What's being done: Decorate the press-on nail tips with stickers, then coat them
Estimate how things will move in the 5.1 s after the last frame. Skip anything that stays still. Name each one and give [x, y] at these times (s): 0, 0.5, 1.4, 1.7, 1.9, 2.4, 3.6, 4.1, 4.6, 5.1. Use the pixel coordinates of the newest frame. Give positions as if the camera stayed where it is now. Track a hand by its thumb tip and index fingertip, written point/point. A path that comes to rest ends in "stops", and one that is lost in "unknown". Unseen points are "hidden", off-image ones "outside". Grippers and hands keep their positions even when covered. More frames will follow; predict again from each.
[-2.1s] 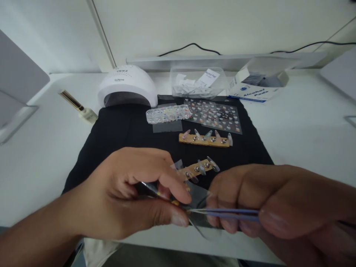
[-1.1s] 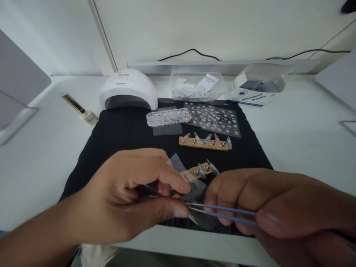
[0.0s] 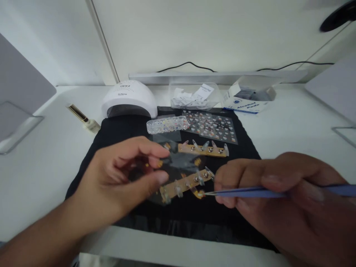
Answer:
blue tweezers: [278, 193] [276, 138] outside [266, 165] [254, 163] [247, 163] [243, 162] stops
clear sheet with orange stickers: [171, 172] [153, 146] stops
wooden strip holding nail tips: [186, 184] [186, 184] [176, 196] [188, 200] [197, 203] [200, 206] [202, 203] [188, 195] [188, 196] [184, 193]
small orange nail sticker: [199, 194] [208, 160] [246, 209] [218, 203] [213, 202] [207, 201] stops
left hand: [165, 171]/[169, 157] [142, 152]/[145, 124] [148, 187]/[163, 165] [189, 219]/[197, 189] [203, 220]/[206, 198] [199, 209]/[199, 205] [192, 210]/[197, 210] [195, 213]/[197, 219] [196, 213]/[196, 218] [200, 215]/[198, 212]
right hand: [294, 179]/[272, 190] [255, 130]/[244, 141] [304, 168]/[283, 178] [236, 171]/[239, 180] [229, 169]/[232, 177] [222, 169]/[225, 177] [220, 169]/[222, 176] stops

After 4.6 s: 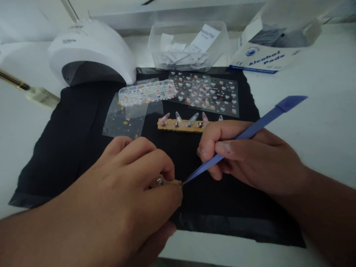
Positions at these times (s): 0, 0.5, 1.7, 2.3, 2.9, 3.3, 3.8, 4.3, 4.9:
blue tweezers: [245, 136] [243, 138] [245, 137] [246, 137] [265, 134] hidden [338, 120] hidden hidden
wooden strip holding nail tips: [158, 182] [152, 179] [155, 180] [155, 181] [154, 179] [175, 194] [172, 195] [175, 196] [178, 195]
left hand: [167, 201]/[167, 205] [169, 206]/[168, 201] [161, 199]/[168, 209] [164, 200]/[172, 205] [166, 203]/[173, 206] [169, 177]/[182, 192] [163, 176]/[185, 193] [164, 178]/[187, 193] [162, 177]/[193, 193]
right hand: [203, 149]/[204, 156] [204, 149]/[205, 157] [206, 151]/[207, 159] [204, 151]/[206, 160] [223, 139]/[224, 151] [263, 113]/[275, 132] [261, 120]/[260, 135] [285, 104]/[287, 122] [271, 109]/[280, 127]

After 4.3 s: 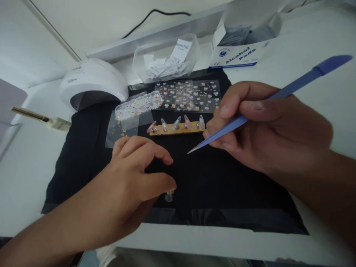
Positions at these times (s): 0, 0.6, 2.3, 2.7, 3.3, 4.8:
blue tweezers: [270, 101] [264, 105] [257, 109] [253, 113] [246, 112] [254, 96]
wooden strip holding nail tips: [167, 192] [168, 190] [139, 182] [139, 182] [144, 180] [140, 176]
right hand: [220, 103]/[226, 116] [216, 107]/[222, 120] [234, 103]/[218, 116] [230, 103]/[226, 126] [224, 102]/[219, 127] [235, 88]/[217, 108]

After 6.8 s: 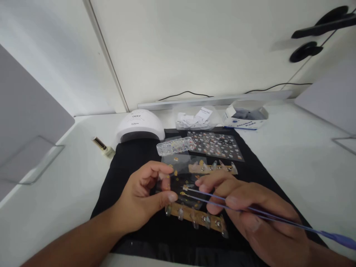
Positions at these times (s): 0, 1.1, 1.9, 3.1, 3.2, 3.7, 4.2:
blue tweezers: [264, 215] [242, 223] [234, 214] [233, 209] [232, 209] [241, 207] [239, 204]
clear sheet with orange stickers: [184, 180] [188, 189] [186, 196] [185, 199] [184, 197] [182, 195] [184, 199]
left hand: [177, 196]/[172, 175] [179, 206]/[190, 194] [182, 206]/[188, 200] [182, 212]/[192, 208] [184, 212]/[191, 207] [179, 204]/[183, 202] [181, 208]/[184, 200]
right hand: [250, 224]/[230, 211] [251, 241]/[227, 222] [243, 219]/[225, 215] [254, 215]/[231, 219] [261, 204]/[238, 216] [249, 207]/[231, 210] [243, 205]/[229, 210]

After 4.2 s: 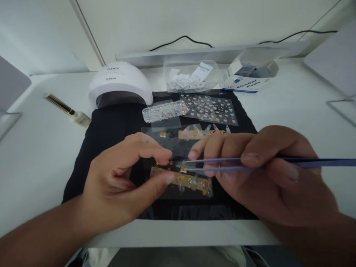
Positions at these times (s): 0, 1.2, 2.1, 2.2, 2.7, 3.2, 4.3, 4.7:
blue tweezers: [267, 163] [266, 146] hidden hidden hidden hidden [273, 195] [277, 196]
clear sheet with orange stickers: [175, 162] [158, 126] [177, 142] [176, 142] [173, 147] [174, 148] stops
left hand: [171, 172]/[176, 163] [153, 139]/[155, 129] [165, 164]/[171, 135] [169, 170]/[174, 135] [175, 174]/[180, 141] [171, 170]/[181, 148] [170, 174]/[174, 137] [169, 173]/[171, 130]
right hand: [271, 164]/[248, 172] [267, 146]/[245, 150] unknown

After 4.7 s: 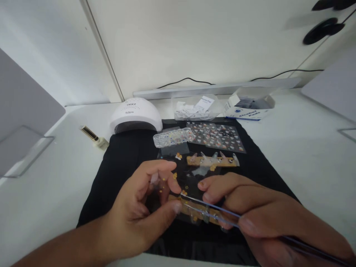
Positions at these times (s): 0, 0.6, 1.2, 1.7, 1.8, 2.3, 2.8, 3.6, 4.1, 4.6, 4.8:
blue tweezers: [267, 231] [287, 221] [283, 219] [274, 227] [272, 227] [280, 226] [288, 227] [287, 231] [272, 222] [266, 216] [266, 205]
clear sheet with orange stickers: [182, 180] [183, 182] [184, 182] [179, 181] [179, 181] [180, 177] [182, 176] [180, 182] [184, 187] [185, 192] [185, 190]
left hand: [178, 202]/[179, 165] [177, 204]/[179, 171] [178, 203]/[183, 171] [181, 201]/[184, 171] [180, 202]/[183, 174] [177, 199]/[175, 185] [177, 200]/[176, 187] [177, 196]/[175, 173] [183, 208]/[186, 180] [181, 202]/[187, 181] [180, 199]/[187, 180]
right hand: [271, 249]/[234, 229] [273, 224]/[246, 215] [269, 220]/[243, 212] [271, 239]/[241, 230] [271, 241]/[241, 232] [282, 241]/[246, 230] [288, 245]/[253, 237] [287, 244]/[250, 233] [269, 232]/[241, 224] [263, 220]/[244, 214] [264, 208]/[247, 207]

